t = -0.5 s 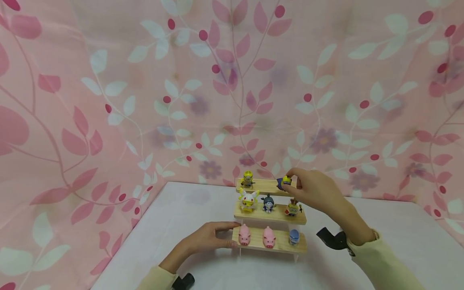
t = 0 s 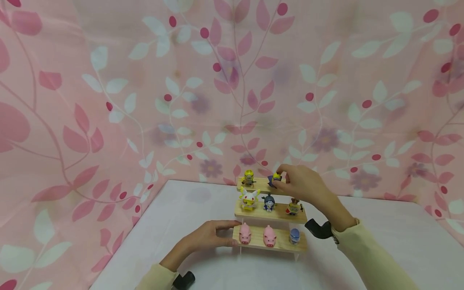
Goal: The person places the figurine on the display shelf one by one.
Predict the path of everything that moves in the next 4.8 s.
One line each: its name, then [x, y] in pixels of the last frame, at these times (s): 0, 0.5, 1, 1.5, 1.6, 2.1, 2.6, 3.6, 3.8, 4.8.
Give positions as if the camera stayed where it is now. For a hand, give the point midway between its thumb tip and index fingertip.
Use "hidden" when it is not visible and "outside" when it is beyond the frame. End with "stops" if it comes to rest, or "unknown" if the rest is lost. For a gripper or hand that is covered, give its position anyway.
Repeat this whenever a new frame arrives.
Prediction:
right hand: [274, 181] [269, 179] [265, 180] [271, 179] [272, 179] [282, 187] [294, 194] [319, 213] [323, 215] [342, 224]

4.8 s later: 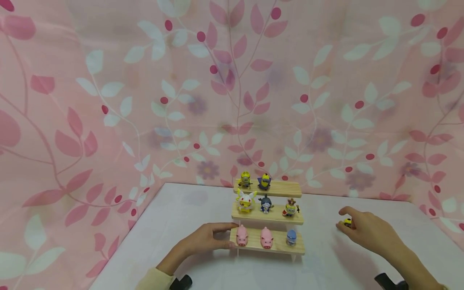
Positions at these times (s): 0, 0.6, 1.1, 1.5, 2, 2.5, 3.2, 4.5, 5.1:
yellow minion figurine with brown outfit: [347, 223] [346, 225] [345, 225] [345, 225] [347, 225] [346, 222] [343, 218] [311, 190] [296, 182]
right hand: [338, 224] [343, 223] [346, 226] [346, 227] [348, 228] [347, 226] [344, 221] [314, 192] [297, 185]

